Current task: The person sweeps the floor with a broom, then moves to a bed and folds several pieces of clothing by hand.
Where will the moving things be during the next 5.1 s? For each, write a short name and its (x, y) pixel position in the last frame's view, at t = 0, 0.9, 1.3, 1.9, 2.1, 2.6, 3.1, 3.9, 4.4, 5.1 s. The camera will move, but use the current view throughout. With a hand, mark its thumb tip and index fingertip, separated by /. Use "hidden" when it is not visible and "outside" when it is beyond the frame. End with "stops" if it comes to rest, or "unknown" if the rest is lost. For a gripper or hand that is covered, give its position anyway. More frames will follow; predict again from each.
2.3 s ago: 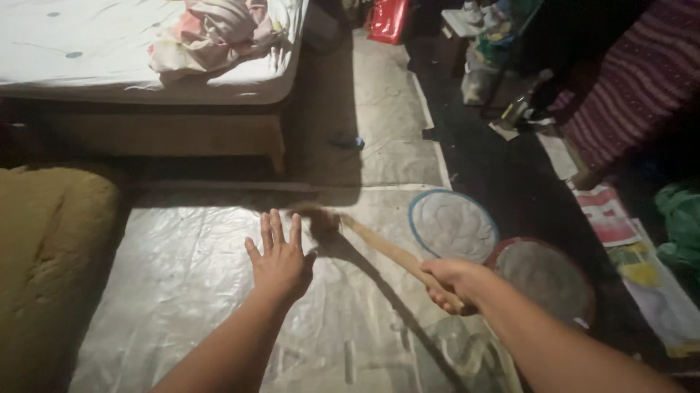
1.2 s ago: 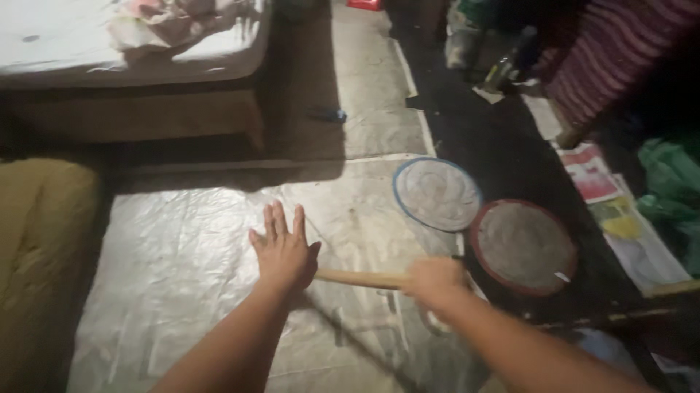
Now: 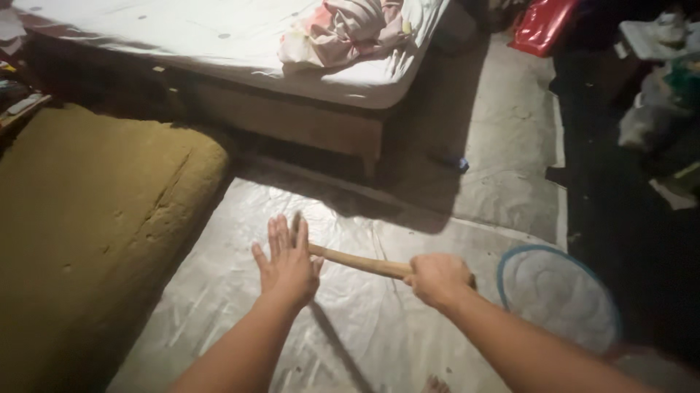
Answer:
broom with wooden handle: (345, 259) (442, 154) (497, 147) (463, 118) (506, 124) (506, 99) (552, 112) (460, 77) (523, 66) (550, 87)
small blue and red box: (452, 162) (452, 162) (452, 162) (452, 162) (484, 137) (565, 149) stops
left hand: (321, 260)/(301, 219) (435, 155)/(422, 122) (428, 125)/(419, 96) (440, 116)/(431, 88) (444, 111)/(436, 83) (478, 91)/(479, 65) (489, 78)/(483, 51) (456, 49)/(450, 25) (465, 47)/(461, 24) (503, 47)/(504, 24)
right hand: (407, 279)/(418, 275) (487, 170)/(498, 171) (538, 170)/(556, 174) (504, 127)/(510, 131) (550, 142)/(560, 146) (547, 119)/(555, 125) (594, 130)/(608, 137) (490, 77)/(489, 80) (547, 78)/(556, 83) (583, 106)/(595, 111)

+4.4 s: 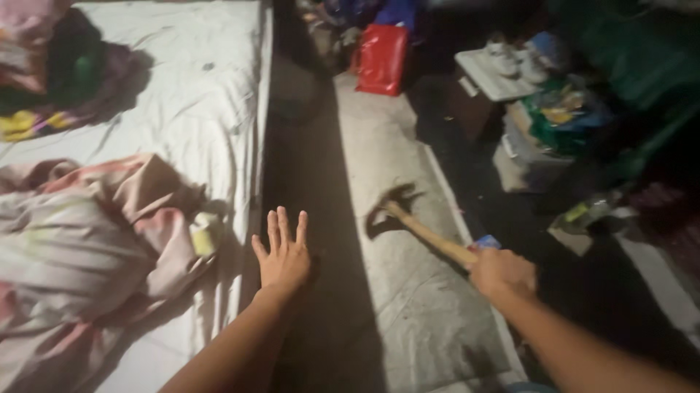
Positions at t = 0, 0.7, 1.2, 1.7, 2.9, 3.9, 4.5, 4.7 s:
broom with wooden handle: (421, 230) (479, 267) (518, 246) (664, 239) outside outside hidden hidden
small blue and red box: (486, 243) (486, 243) (486, 243) (542, 243) hidden (669, 151) hidden hidden
left hand: (322, 253)/(300, 211) (386, 236)/(372, 193) (466, 220)/(453, 178) (574, 218)/(574, 171) outside outside (532, 54)/(515, 16) (477, 53)/(455, 18)
right hand: (472, 264)/(486, 263) (550, 314)/(567, 312) (590, 291)/(602, 294) outside outside outside (587, 28)/outside (526, 27)/outside

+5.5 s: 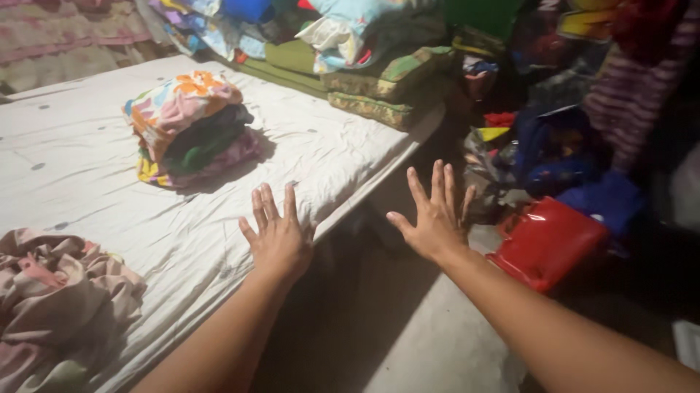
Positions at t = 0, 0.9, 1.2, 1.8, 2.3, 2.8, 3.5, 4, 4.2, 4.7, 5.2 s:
stack of folded linens with orange floral top: (194, 129) (194, 129) (194, 129) (205, 130) (205, 137) (216, 128) (325, 101) (313, 90) (320, 95) (326, 111) (333, 91)
left hand: (314, 226)/(286, 185) (236, 143)/(209, 125) (211, 136)/(184, 129) (218, 133)/(187, 107) (188, 146)/(173, 125) (198, 136)/(188, 117) (301, 106)/(305, 92) (300, 105)/(302, 97) (306, 108)/(305, 103) (296, 117)/(308, 138) (300, 79)/(304, 90)
right hand: (390, 217)/(413, 168) (297, 121)/(305, 95) (276, 117)/(281, 99) (262, 139)/(267, 130) (251, 145)/(254, 147) (266, 132)/(265, 135) (360, 132)/(364, 125) (344, 53)/(352, 49) (309, 74)/(315, 56) (332, 87)/(347, 73) (345, 80)/(371, 83)

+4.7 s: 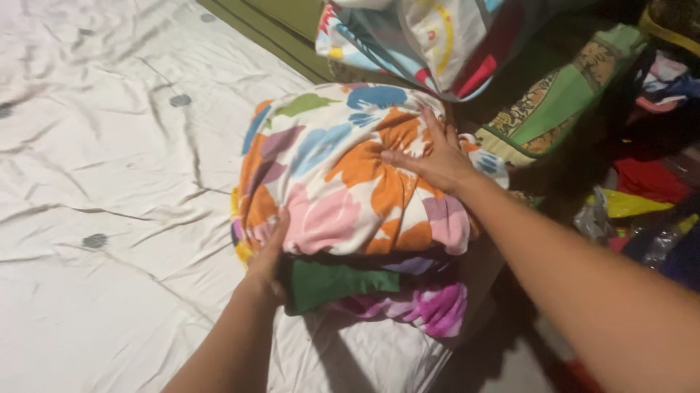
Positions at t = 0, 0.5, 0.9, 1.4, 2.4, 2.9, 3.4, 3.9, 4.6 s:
stack of folded linens with orange floral top: (359, 202) (385, 162) (398, 181) (400, 185) (329, 220) hidden hidden hidden hidden
left hand: (282, 214)/(308, 240) (299, 108)/(307, 121) (394, 120)/(364, 94) (408, 136)/(372, 100) outside unknown
right hand: (386, 160)/(425, 104) (432, 166)/(489, 163) (419, 150)/(454, 113) (423, 159)/(450, 124) (282, 316)/(306, 256) outside outside unknown

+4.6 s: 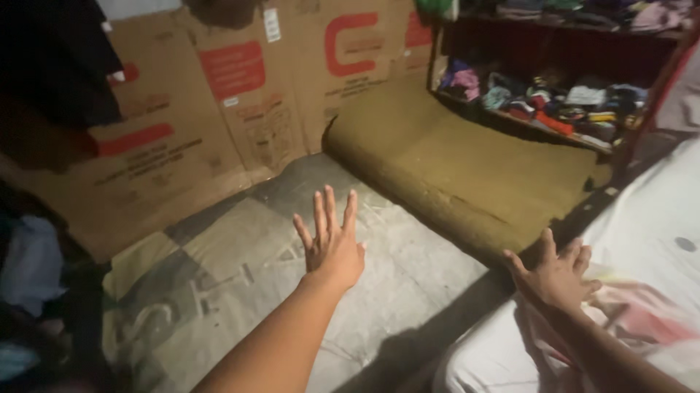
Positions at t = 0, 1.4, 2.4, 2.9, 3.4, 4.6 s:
pale pink patterned sheet: (618, 333) (618, 333) (618, 333) (618, 333) (618, 333) (620, 358)
left hand: (364, 248)/(349, 193) (132, 334)/(69, 283) outside/(28, 351) (363, 340)/(343, 272) outside/(584, 308) (547, 271)/(533, 263)
right hand: (507, 256)/(549, 230) (326, 261)/(349, 216) (312, 278)/(332, 226) (593, 373)/(651, 330) outside outside

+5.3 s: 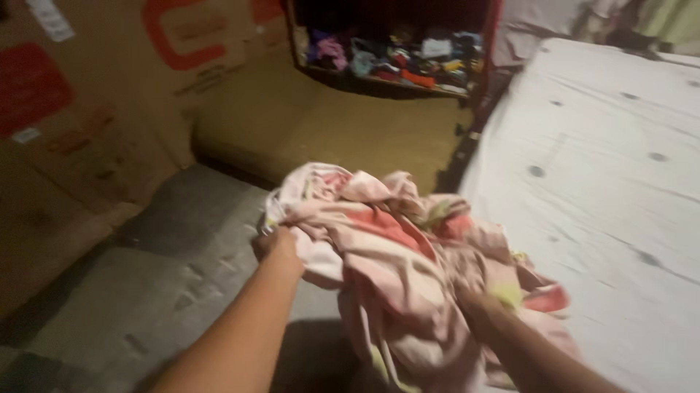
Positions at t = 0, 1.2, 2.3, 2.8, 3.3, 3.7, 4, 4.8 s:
pale pink patterned sheet: (405, 273) (264, 189) (262, 206) (291, 181) (304, 172) (299, 188) (306, 167) (323, 160)
left hand: (292, 225)/(280, 217) (231, 112)/(233, 101) (256, 147)/(236, 133) (277, 156)/(257, 150) (264, 180)/(244, 181) (280, 129)/(269, 125) (297, 218)/(287, 206) (262, 132)/(268, 135)
right hand: (440, 301)/(452, 301) (232, 52)/(236, 61) (234, 112)/(228, 90) (280, 93)/(285, 113) (349, 81)/(359, 61) (287, 130)/(300, 122) (298, 87)/(307, 79) (368, 56)/(369, 52)

